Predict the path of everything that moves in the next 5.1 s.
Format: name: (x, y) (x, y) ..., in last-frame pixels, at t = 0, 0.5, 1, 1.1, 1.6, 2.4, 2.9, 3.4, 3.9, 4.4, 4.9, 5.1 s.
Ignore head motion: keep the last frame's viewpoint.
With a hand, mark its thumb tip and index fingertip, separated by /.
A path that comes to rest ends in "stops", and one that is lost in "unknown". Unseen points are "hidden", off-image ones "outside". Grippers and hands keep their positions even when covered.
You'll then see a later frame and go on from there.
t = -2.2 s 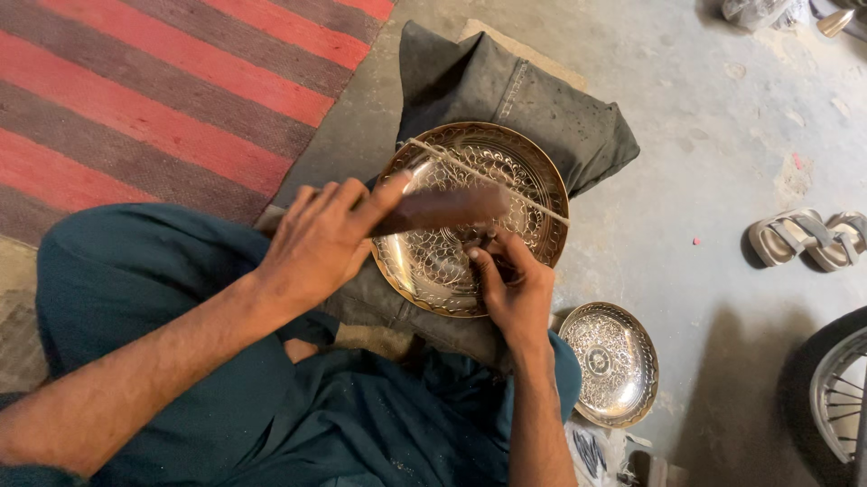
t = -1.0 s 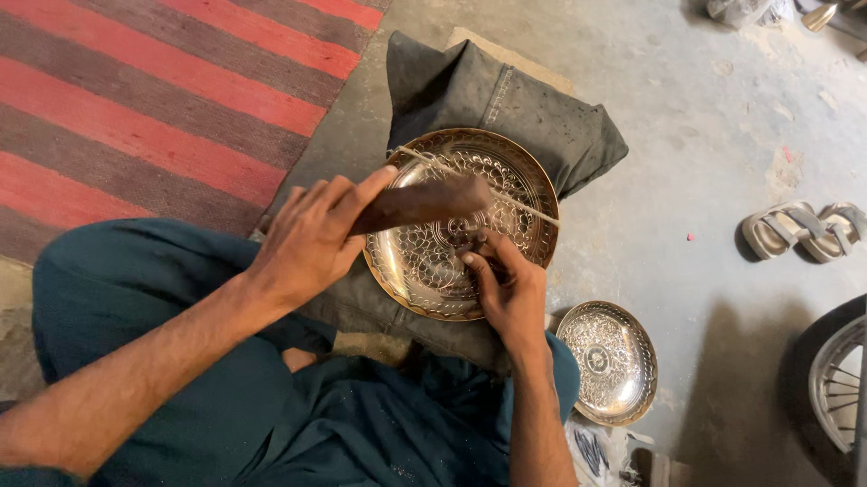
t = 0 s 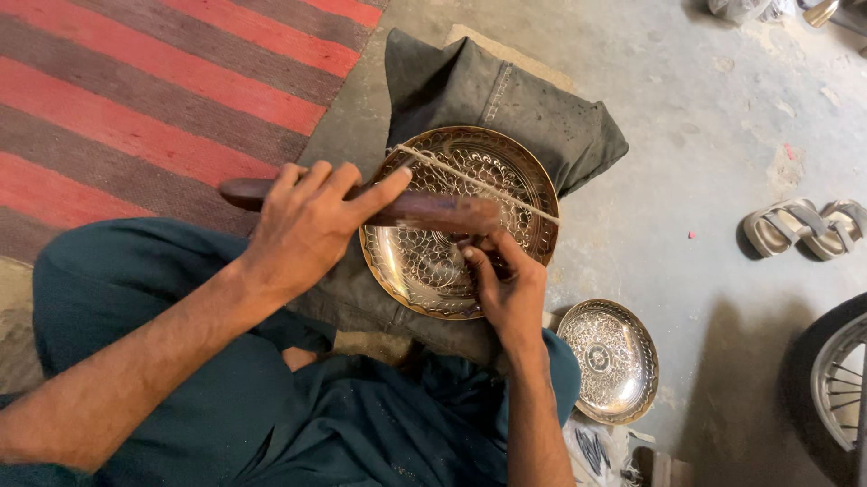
dark wooden mallet stick: (366, 204) (354, 213) (308, 395) (311, 386) (336, 365) stops
small red-handled engraving chisel: (478, 243) (488, 234) (575, 254) hidden hidden hidden hidden hidden hidden hidden hidden hidden
beige cord: (480, 184) (480, 184) (480, 184) (480, 184) (480, 184) (480, 184) (487, 177) (477, 165) (477, 164) (476, 174) (477, 190) (475, 188)
left hand: (354, 213)/(401, 167) (332, 228)/(378, 174) (316, 431)/(294, 357) (322, 396)/(312, 351) (374, 264)/(356, 259) (412, 179)/(410, 140) (429, 167)/(429, 145) (397, 150)/(405, 142) (359, 173)/(379, 160) (374, 148)/(391, 132) (402, 144)/(393, 162) (381, 155)/(387, 153)
right hand: (469, 251)/(472, 234) (488, 243)/(490, 222) (582, 245)/(585, 242) (557, 242)/(549, 231) (496, 253)/(496, 244) (515, 251)/(508, 247) (548, 272)/(537, 265) (551, 220)/(550, 205) (564, 227)/(549, 229) (569, 224)/(537, 233) (570, 229)/(548, 262) (569, 241)/(551, 266)

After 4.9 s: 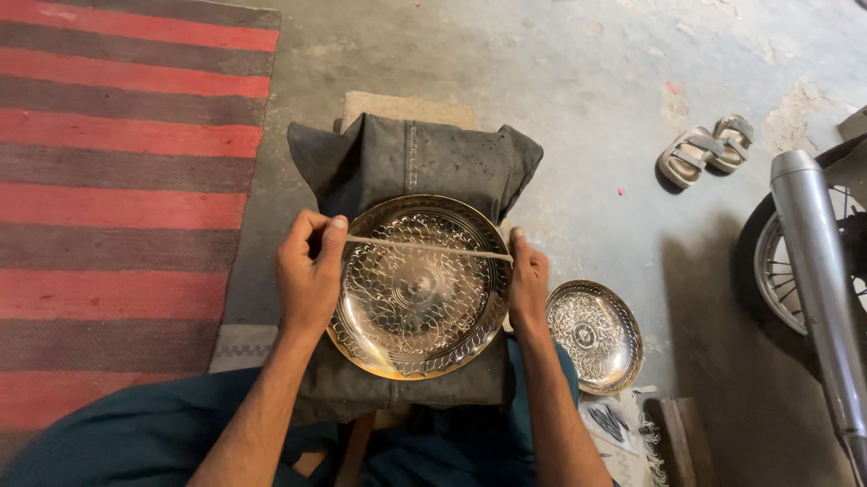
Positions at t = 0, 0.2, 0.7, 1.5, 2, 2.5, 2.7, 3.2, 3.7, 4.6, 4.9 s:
dark wooden mallet stick: (355, 456) (355, 456) (355, 456) (355, 456) (348, 467) outside (206, 471) (327, 331) (341, 302) (334, 292) (349, 286)
small red-handled engraving chisel: hidden hidden hidden hidden (488, 298) (448, 268) stops
left hand: (339, 220)/(335, 238) (322, 240)/(328, 234) (289, 306)/(287, 288) (288, 287)/(280, 255) outside/(345, 448) outside/(194, 467) outside/(207, 428) (322, 365)/(319, 279) (331, 300)/(373, 239) (331, 275)/(374, 232) (336, 285)/(366, 225)
right hand: (520, 234)/(511, 270) (523, 245)/(515, 272) (533, 286)/(529, 266) (524, 265)/(527, 273) (492, 290)/(493, 268) (446, 277)/(446, 256) (445, 278)/(446, 254) (445, 280)/(448, 254) (443, 280)/(445, 263) stops

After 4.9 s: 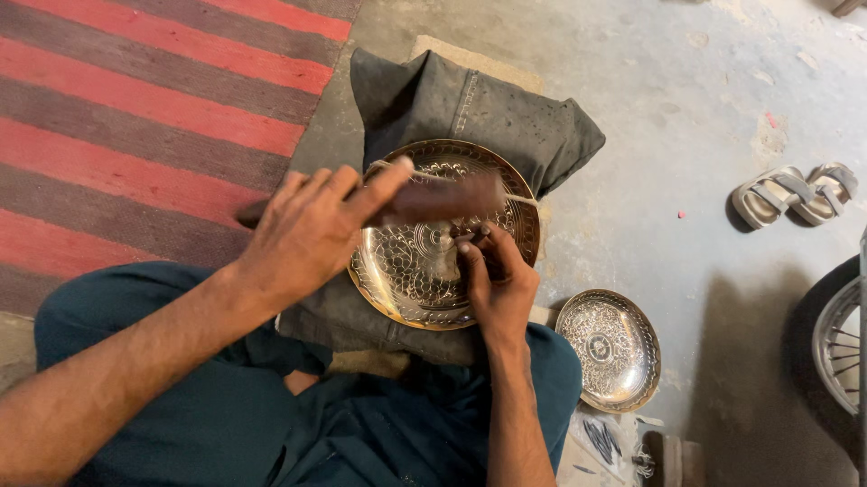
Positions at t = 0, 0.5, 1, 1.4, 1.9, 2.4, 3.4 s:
dark wooden mallet stick: (373, 206) (356, 207) (384, 200) (383, 197) (377, 203) (358, 197) (361, 251)
left hand: (364, 217)/(405, 161) (358, 205)/(408, 178) (362, 217)/(401, 161) (362, 220)/(398, 159) (357, 234)/(396, 164) (353, 191)/(418, 166) (351, 289)/(379, 205)

